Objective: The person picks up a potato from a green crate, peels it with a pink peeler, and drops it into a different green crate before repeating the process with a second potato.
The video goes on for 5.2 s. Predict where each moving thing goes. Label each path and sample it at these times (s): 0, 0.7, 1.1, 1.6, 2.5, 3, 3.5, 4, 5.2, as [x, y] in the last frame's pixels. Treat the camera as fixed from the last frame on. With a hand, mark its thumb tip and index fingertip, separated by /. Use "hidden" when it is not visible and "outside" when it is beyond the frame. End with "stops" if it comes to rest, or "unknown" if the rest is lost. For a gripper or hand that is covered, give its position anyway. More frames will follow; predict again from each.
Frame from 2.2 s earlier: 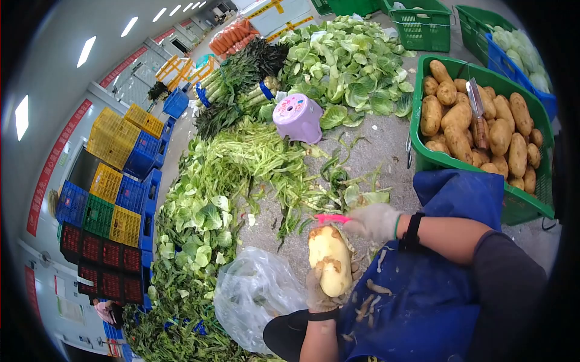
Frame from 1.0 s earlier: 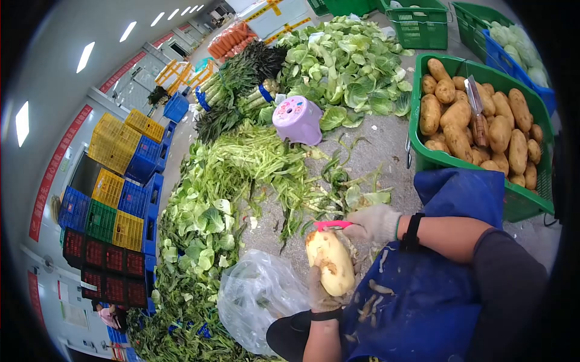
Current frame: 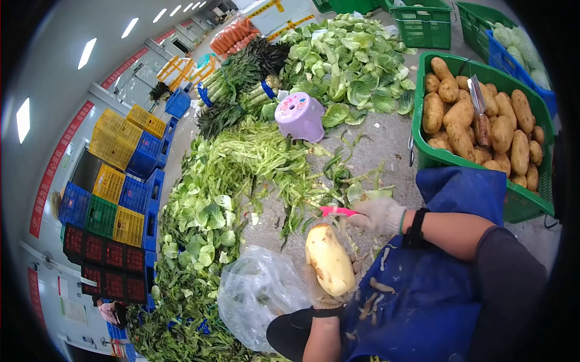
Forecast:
large peeled potato: [330, 261] [331, 266] [333, 267] [343, 252] [339, 265] [340, 265] [336, 263] [337, 256] [336, 261]
pink peeler: [339, 212] [336, 222] [338, 225] [343, 210] [330, 250] [331, 239] [331, 238] [335, 224] [335, 219]
left hand: [303, 266]/[333, 243] [323, 280]/[321, 251] [331, 277]/[322, 249] [339, 259]/[327, 240] [338, 269]/[332, 246] [341, 273]/[329, 243] [343, 271]/[324, 243] [351, 270]/[326, 242] [332, 267]/[330, 243]

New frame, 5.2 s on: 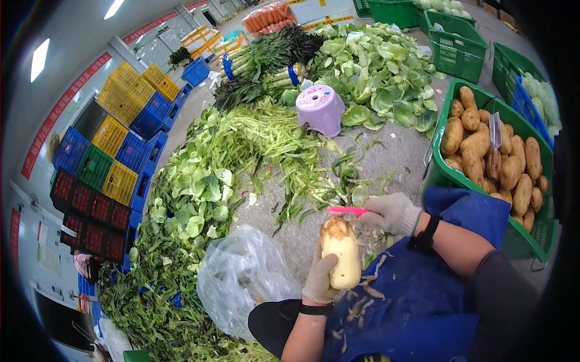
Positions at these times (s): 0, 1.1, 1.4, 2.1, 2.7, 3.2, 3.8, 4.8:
pink peeler: [348, 211] [342, 241] [343, 240] [347, 225] [345, 216] [346, 210] [348, 208] [341, 218]
left hand: [337, 259]/[337, 235] [340, 256]/[333, 234] [334, 256]/[334, 235] [320, 254]/[337, 239] [319, 254]/[343, 239] [320, 260]/[343, 241] [334, 263]/[337, 234] [316, 245]/[339, 235]
right hand: [362, 225]/[371, 220] [359, 239]/[365, 232] [360, 233]/[366, 229] [362, 233]/[366, 229] [363, 228]/[365, 224] [364, 224]/[365, 221] [363, 220]/[371, 219] [354, 238]/[362, 233]

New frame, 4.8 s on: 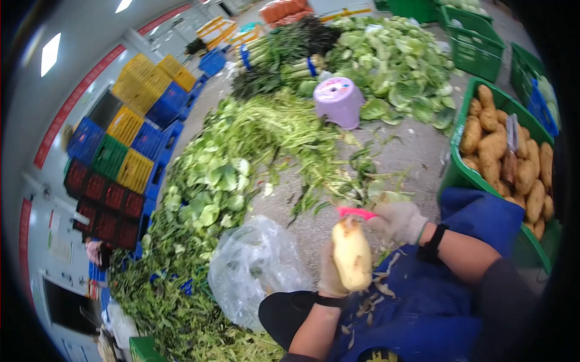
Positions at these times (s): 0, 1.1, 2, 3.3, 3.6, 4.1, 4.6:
pink peeler: [357, 213] [359, 213] [361, 205] [365, 205] [367, 201] [364, 208] [359, 219]
left hand: [331, 239]/[354, 229] [334, 241]/[356, 230] [325, 241]/[353, 227] [342, 251]/[357, 231] [339, 249]/[355, 232] [348, 251]/[354, 232] [349, 250]/[353, 232]
right hand: [370, 233]/[377, 229] [373, 227]/[376, 229] [374, 221]/[376, 223] [375, 221]/[381, 220] [375, 221]/[378, 219] [374, 227]/[381, 224] [372, 231]/[378, 226]

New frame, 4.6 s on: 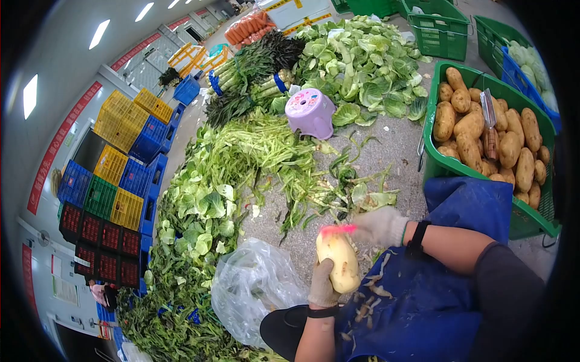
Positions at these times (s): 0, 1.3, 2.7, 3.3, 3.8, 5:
large peeled potato: [337, 260] [335, 256] [348, 248] [345, 251] [342, 258] [265, 59]
pink peeler: [339, 230] [336, 241] [358, 215] [351, 218] [340, 195] [480, 31]
left hand: [333, 262]/[335, 243] [325, 261]/[330, 241] [337, 244]/[334, 232] [330, 252]/[342, 237] [325, 254]/[343, 244] [247, 39]/[271, 66]
right hand: [353, 240]/[360, 233] [354, 238]/[358, 232] [358, 231]/[351, 237] [357, 235]/[357, 239] [347, 226]/[352, 227] [484, 30]/[493, 49]

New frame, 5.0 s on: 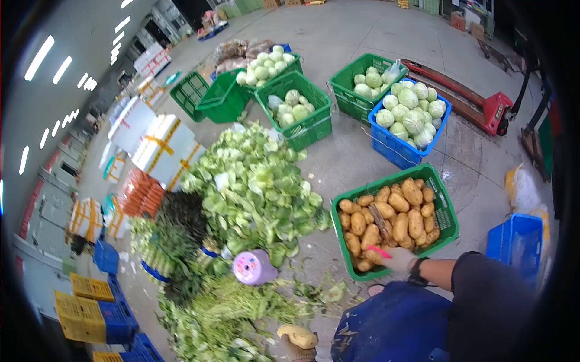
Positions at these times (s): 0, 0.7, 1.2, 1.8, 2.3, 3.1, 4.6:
large peeled potato: [297, 336] [234, 297] [223, 218] [229, 203] [217, 180] hidden [260, 138]
pink peeler: [379, 252] [330, 197] [376, 196] [269, 89] [262, 94] [217, 98] hidden
green plastic crate with wire handle: [224, 97] [224, 97] [224, 97] [224, 97] [224, 97] [226, 98] [228, 124]
left hand: [282, 335]/[291, 329] [224, 286]/[231, 288] [217, 210]/[222, 217] [223, 194]/[227, 209] [210, 176]/[217, 183] [221, 129]/[220, 139] [251, 138]/[264, 149]
right hand: [382, 262]/[386, 261] [333, 207]/[337, 212] [376, 204]/[381, 208] [271, 93]/[272, 95] [263, 94]/[267, 96] [220, 96]/[220, 96] [206, 88]/[206, 89]

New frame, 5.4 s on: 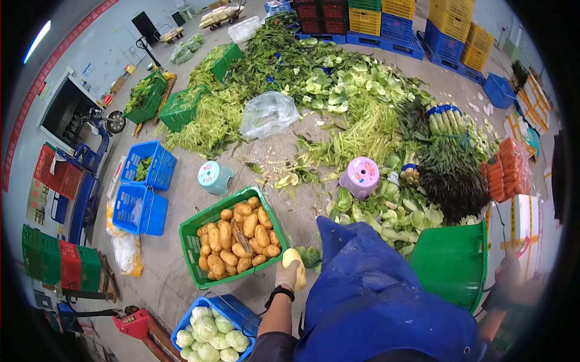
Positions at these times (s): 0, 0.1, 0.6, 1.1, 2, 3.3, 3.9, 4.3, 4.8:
large peeled potato: [294, 268] [291, 260] [257, 205] [238, 175] [242, 139] [311, 98] stops
pink peeler: hidden hidden hidden hidden [309, 73] [320, 108] [307, 124] [273, 108] [209, 100]
green plastic crate with wire handle: [449, 265] [447, 250] [437, 172] [381, 79] [292, 57] [306, 96] [305, 105] [276, 68] [259, 61]
clear plastic bag: [268, 115] [268, 115] [268, 115] [268, 115] [268, 115] [268, 115] [266, 110] [236, 88] [215, 36]
left hand: [297, 261]/[287, 259] [292, 251]/[284, 251] [252, 185]/[247, 193] [230, 149]/[230, 158] [238, 114]/[240, 120] [252, 101]/[252, 99] [252, 101]/[249, 100] [216, 77]/[214, 77] [218, 33]/[215, 27]
right hand: [510, 251]/[509, 255] [512, 234]/[511, 235] [515, 115]/[514, 123] outside [303, 80]/[302, 81] [312, 112]/[311, 112] [298, 127]/[297, 127] [266, 109]/[266, 112] [212, 105]/[213, 107]

